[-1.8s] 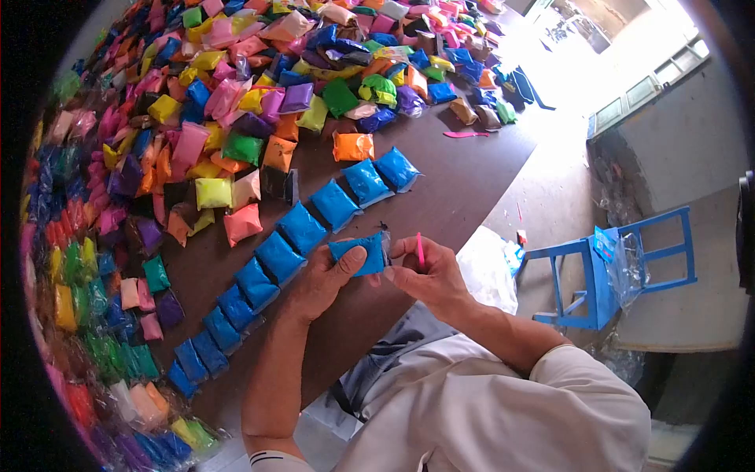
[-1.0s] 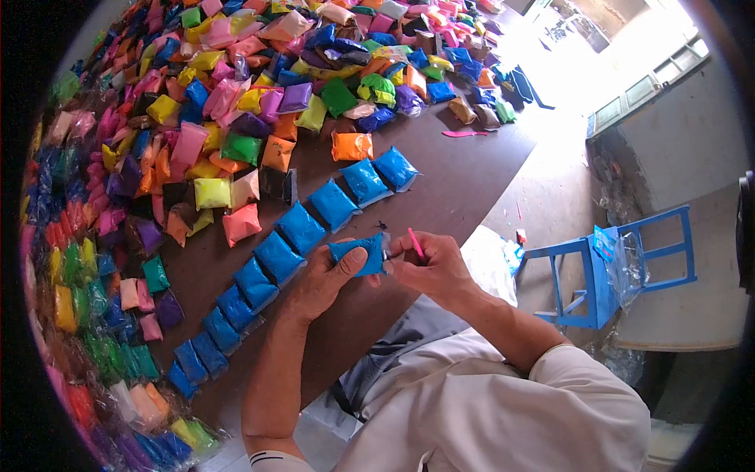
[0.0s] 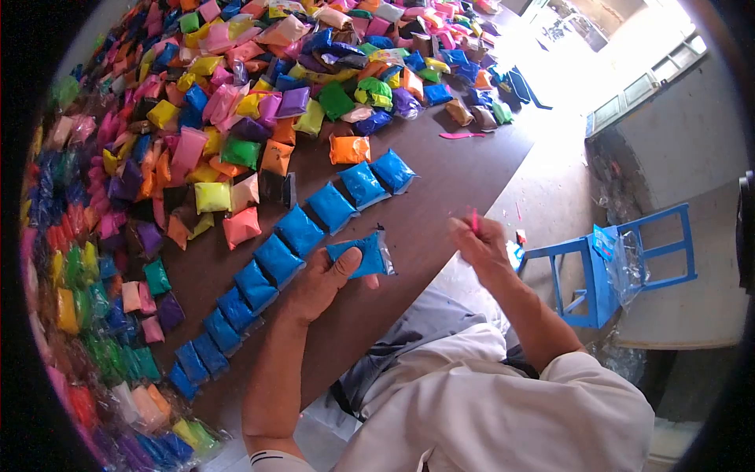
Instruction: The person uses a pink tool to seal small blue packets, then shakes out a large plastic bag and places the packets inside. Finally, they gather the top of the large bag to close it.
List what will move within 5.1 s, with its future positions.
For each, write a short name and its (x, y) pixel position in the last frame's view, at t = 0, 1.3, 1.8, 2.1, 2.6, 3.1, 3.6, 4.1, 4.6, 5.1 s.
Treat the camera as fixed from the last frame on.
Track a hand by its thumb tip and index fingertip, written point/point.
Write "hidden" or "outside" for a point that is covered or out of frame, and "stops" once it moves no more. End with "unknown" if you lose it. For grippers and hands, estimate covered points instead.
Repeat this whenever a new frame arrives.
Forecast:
pink plastic sculpting tool: (475, 223) (446, 241) (428, 236) (442, 238) (431, 231) (433, 229) (429, 230) stops
right hand: (452, 223)/(458, 235) (429, 239)/(422, 243) (410, 243)/(407, 254) (449, 210)/(423, 241) (424, 228)/(410, 233) (430, 220)/(416, 232) (424, 221)/(409, 233) (424, 219)/(411, 235) unknown

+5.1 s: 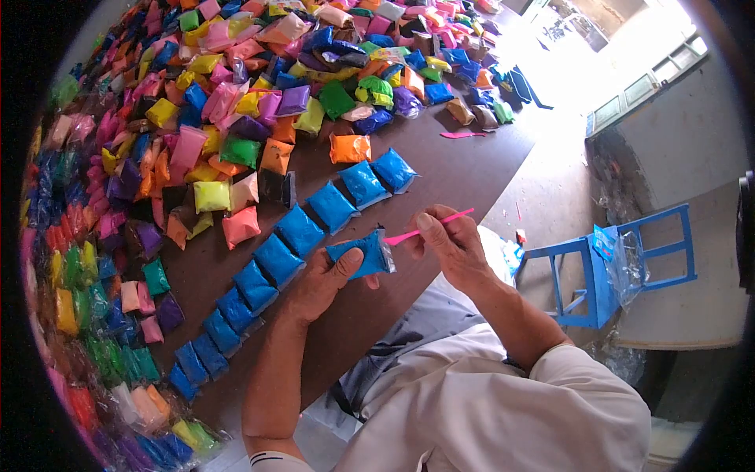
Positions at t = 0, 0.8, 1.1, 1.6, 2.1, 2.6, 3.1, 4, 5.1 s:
pink plastic sculpting tool: (429, 227) (426, 236) (426, 241) (427, 237) (423, 245) (415, 247) (416, 250) (432, 236) (430, 233)
right hand: (425, 218)/(410, 234) (417, 233)/(412, 248) (414, 239)/(414, 252) (413, 237)/(410, 249) (409, 247)/(407, 254) (403, 247)/(399, 259) (419, 240)/(408, 266) (428, 230)/(414, 245) (430, 225)/(414, 244)

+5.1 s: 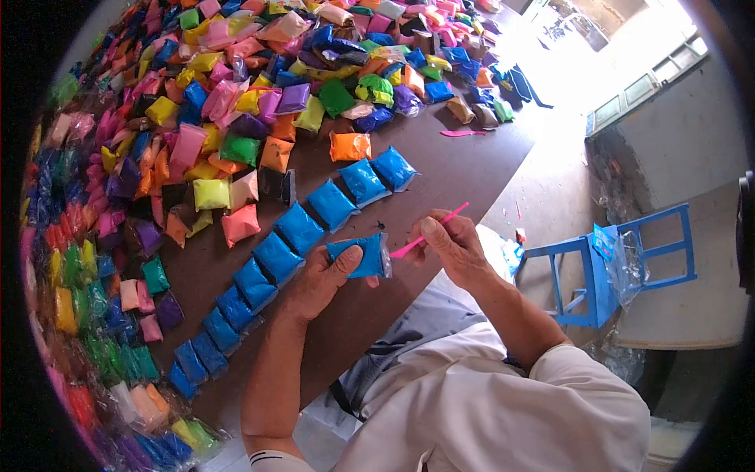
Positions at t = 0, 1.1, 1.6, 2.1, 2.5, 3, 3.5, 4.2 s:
pink plastic sculpting tool: (431, 231) (423, 242) (426, 244) (424, 247) (426, 236) (448, 246) (439, 245) (429, 250)
right hand: (430, 223)/(414, 242) (412, 242)/(406, 256) (411, 248)/(407, 250) (401, 254)/(402, 243) (409, 229)/(412, 223) (429, 248)/(430, 240) (420, 248)/(417, 242) (408, 253)/(408, 250)

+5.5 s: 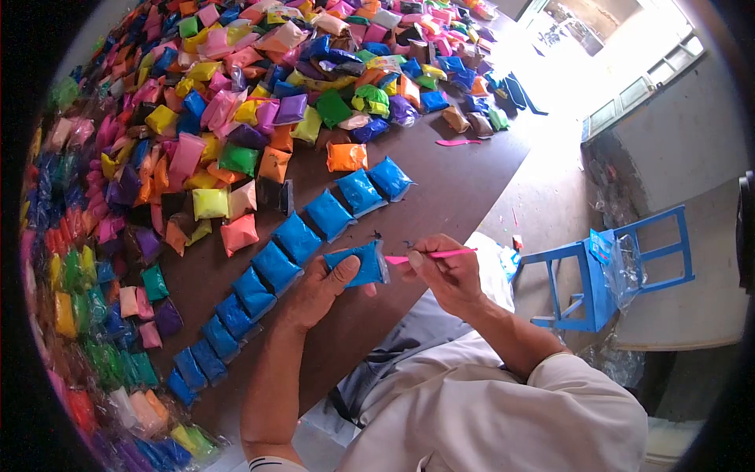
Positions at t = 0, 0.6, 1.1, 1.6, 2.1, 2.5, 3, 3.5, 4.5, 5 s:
pink plastic sculpting tool: (431, 255) (428, 254) (417, 257) (409, 253) (441, 229) (420, 254) (418, 250) (408, 248) stops
left hand: (354, 254)/(366, 271) (353, 255)/(365, 268) (355, 255)/(368, 268) (354, 254)/(367, 274) (359, 260)/(367, 255) (359, 257)/(375, 265) (355, 256)/(375, 264) (361, 260)/(375, 265) (365, 261)/(376, 275) (364, 262)/(373, 276)
right hand: (414, 259)/(411, 253) (412, 256)/(407, 255) (396, 258)/(401, 252) (388, 249)/(392, 244) (421, 226)/(425, 217) (396, 252)/(384, 248) (394, 247)/(377, 253) (386, 251)/(373, 247) (392, 248)/(382, 244) (386, 248)/(378, 241)

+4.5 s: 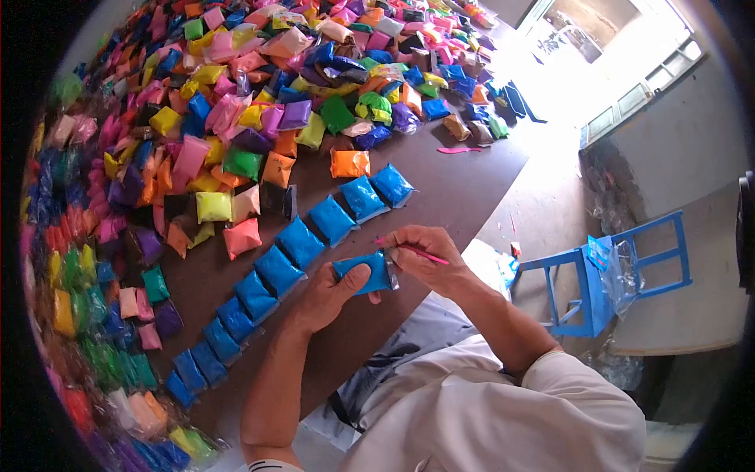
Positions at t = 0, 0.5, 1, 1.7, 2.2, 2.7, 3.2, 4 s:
small blue clay packet: (368, 273) (367, 271) (368, 272) (343, 261) (336, 261) (341, 263) (348, 269) (409, 331)
pink plastic sculpting tool: (414, 250) (411, 250) (429, 249) (433, 269) (390, 257) (446, 254) (415, 252) (358, 249)
left hand: (369, 265)/(379, 279) (367, 267)/(376, 280) (369, 269)/(378, 275) (327, 248)/(356, 265) (314, 244)/(343, 280) (317, 250)/(358, 270) (329, 250)/(358, 276) (415, 331)/(413, 337)
right hand: (394, 253)/(385, 249) (389, 253)/(381, 247) (413, 243)/(401, 235) (415, 276)/(419, 247) (379, 296)/(388, 244) (415, 289)/(435, 233) (537, 183)/(559, 178) (373, 295)/(354, 263)

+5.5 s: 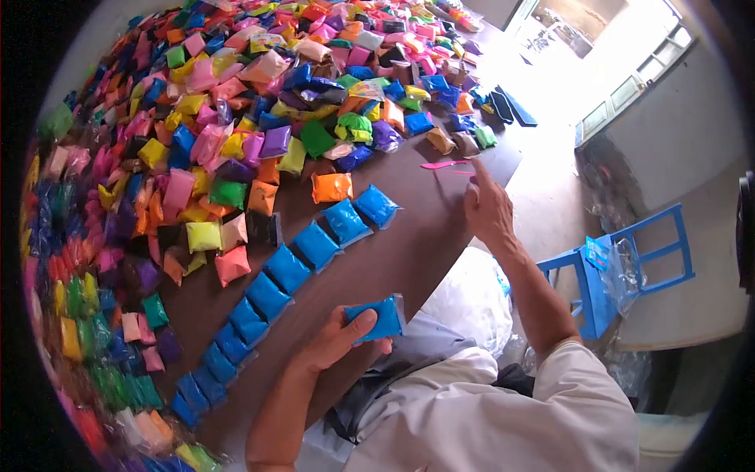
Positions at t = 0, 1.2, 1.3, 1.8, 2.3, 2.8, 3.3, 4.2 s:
small blue clay packet: (377, 319) (379, 300) (380, 302) (382, 302) (384, 303) (382, 305) (379, 307) (399, 296)
pink plastic sculpting tool: (466, 173) (451, 188) stops
right hand: (469, 193)/(472, 166) (399, 308)/(404, 315) (406, 312)/(398, 313) (399, 313)/(395, 312) (405, 316)/(390, 303) (398, 316)/(381, 296) (384, 344)/(385, 295) (404, 277)/(417, 298)

